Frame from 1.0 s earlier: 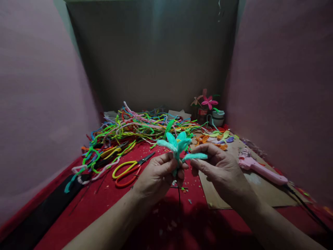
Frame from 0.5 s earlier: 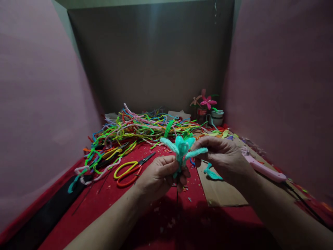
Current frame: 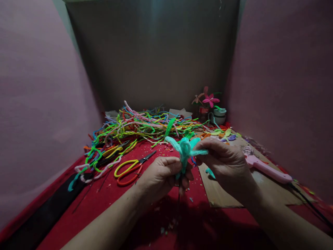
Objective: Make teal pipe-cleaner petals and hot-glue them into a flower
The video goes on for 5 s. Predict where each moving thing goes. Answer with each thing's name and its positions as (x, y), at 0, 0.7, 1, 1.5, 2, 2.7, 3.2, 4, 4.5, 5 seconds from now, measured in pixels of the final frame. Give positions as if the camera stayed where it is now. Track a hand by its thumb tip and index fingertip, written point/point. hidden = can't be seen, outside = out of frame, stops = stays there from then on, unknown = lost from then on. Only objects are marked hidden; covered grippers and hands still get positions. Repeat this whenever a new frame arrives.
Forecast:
teal pipe-cleaner flower: (184, 149) (187, 157) (186, 166) (189, 152) (186, 155) (185, 149) (186, 154) (176, 140) stops
teal pipe-cleaner petal: (211, 173) (211, 173) (211, 173) (211, 173) (211, 173) (211, 173) (211, 173) (211, 173) (216, 175) (212, 152)
left hand: (181, 164)/(188, 172) (183, 172)/(189, 180) (184, 183)/(191, 191) (187, 170)/(195, 165) (190, 173)/(193, 183) (185, 166)/(195, 172) (183, 169)/(185, 183) (175, 151)/(176, 162) stops
right hand: (196, 155)/(195, 153) (190, 167)/(190, 177) (190, 176)/(190, 191) (190, 165)/(190, 173) (188, 166)/(193, 180) (186, 163)/(185, 174) (185, 168)/(189, 179) (215, 163)/(208, 162) (220, 174)/(212, 170) (217, 143)/(214, 146)

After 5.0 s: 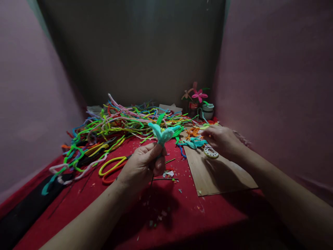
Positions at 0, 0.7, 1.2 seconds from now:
teal pipe-cleaner flower: (163, 134) (164, 135) (154, 130)
small tape roll with white core: (211, 152) (218, 158) (183, 147)
left hand: (163, 144)/(163, 155) (164, 145)/(165, 158) (155, 140)/(162, 148)
right hand: (204, 136)/(202, 139) (216, 156)/(211, 149) (192, 141)/(178, 133)

